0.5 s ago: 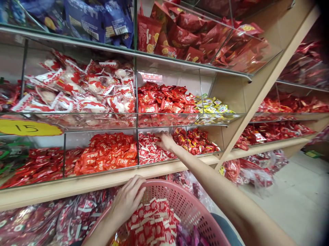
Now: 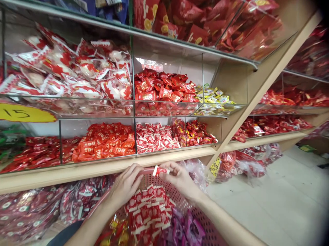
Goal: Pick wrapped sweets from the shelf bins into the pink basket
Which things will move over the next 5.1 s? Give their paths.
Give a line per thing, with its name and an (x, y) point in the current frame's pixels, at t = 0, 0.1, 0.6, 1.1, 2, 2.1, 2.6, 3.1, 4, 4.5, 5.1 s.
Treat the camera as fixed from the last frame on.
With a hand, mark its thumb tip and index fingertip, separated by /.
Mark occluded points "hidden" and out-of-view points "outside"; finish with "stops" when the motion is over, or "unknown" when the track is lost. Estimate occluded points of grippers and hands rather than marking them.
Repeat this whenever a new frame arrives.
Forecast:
pink plastic basket: (154, 212) (154, 215) (153, 215) (152, 210) (155, 205) (154, 205) (155, 208) (154, 213) (152, 219) (152, 212) (155, 209)
red and white wrapped sweet: (160, 171) (159, 183) (153, 191) hidden hidden hidden hidden hidden hidden hidden hidden
red and white wrapped sweet: hidden hidden hidden hidden hidden hidden (154, 166) (152, 179) hidden hidden hidden
right hand: (160, 174)/(162, 168) (161, 187)/(163, 180) (160, 195)/(156, 196) (164, 197)/(156, 196) (160, 135)/(165, 133) (160, 134)/(164, 133) (155, 169)/(155, 162) (150, 188)/(154, 177) (151, 202)/(150, 204) (152, 199)/(151, 203) (156, 156)/(161, 163)

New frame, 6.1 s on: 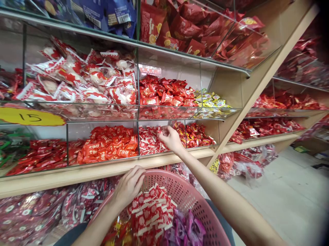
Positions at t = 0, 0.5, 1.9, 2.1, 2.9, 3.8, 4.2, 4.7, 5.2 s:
red and white wrapped sweet: (164, 132) (160, 170) hidden hidden hidden hidden hidden hidden hidden
red and white wrapped sweet: hidden hidden hidden hidden hidden hidden hidden (172, 126) (156, 184)
right hand: (159, 135)/(161, 130) (157, 175)/(157, 165) (142, 194)/(139, 195) (142, 193)/(140, 190) unknown

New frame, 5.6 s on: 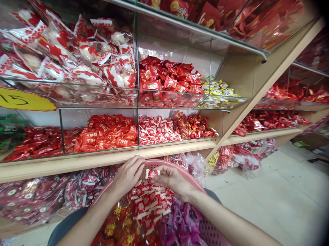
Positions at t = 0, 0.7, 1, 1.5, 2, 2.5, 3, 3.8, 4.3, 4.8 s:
pink plastic basket: (155, 206) (155, 203) (154, 201) (154, 202) (155, 201) (156, 203) (156, 204) (154, 202) (154, 198) (156, 193)
red and white wrapped sweet: hidden hidden hidden hidden (154, 117) (163, 151) (158, 164) hidden hidden hidden
right hand: (155, 178)/(155, 173) (147, 186)/(148, 186) (145, 181)/(152, 181) (150, 117)/(152, 118) (150, 119)/(153, 116) (160, 155)/(159, 145) (156, 169)/(151, 158) (153, 182)/(151, 180) (151, 184)/(149, 183) (166, 125)/(161, 124)

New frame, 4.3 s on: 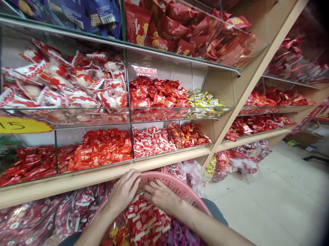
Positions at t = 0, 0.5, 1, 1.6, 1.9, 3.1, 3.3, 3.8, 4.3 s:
pink plastic basket: (151, 215) (153, 209) (153, 208) (156, 220) (155, 220) (151, 214) (149, 212) (153, 207) (153, 208)
red and white wrapped sweet: hidden hidden hidden (157, 174) (156, 186) hidden hidden hidden hidden
right hand: (148, 199)/(147, 199) (160, 136)/(156, 136) (162, 127)/(160, 129) (160, 169)/(160, 172) (163, 186)/(158, 189) (166, 195)/(156, 194) (162, 197)/(158, 198) (166, 138)/(160, 137) (163, 136)/(161, 133)

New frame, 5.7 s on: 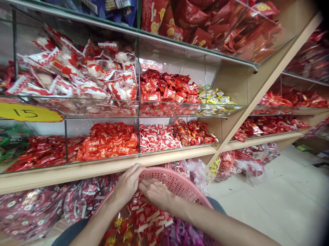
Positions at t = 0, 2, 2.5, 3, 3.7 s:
pink plastic basket: (154, 212) (147, 229) (149, 213) (156, 215) (158, 213)
right hand: (140, 199)/(140, 189) (247, 230)/(230, 204) unknown

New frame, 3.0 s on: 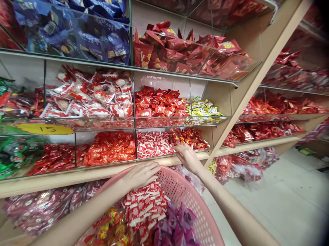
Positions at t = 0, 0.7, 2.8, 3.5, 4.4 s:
red and white wrapped sweet: hidden hidden hidden (148, 144) (161, 193)
left hand: (156, 177)/(161, 169) (162, 181)/(163, 164) unknown
right hand: (176, 153)/(172, 152) (172, 156)/(171, 155) (142, 161)/(141, 163) (146, 148)/(146, 150) (166, 196)/(164, 198)

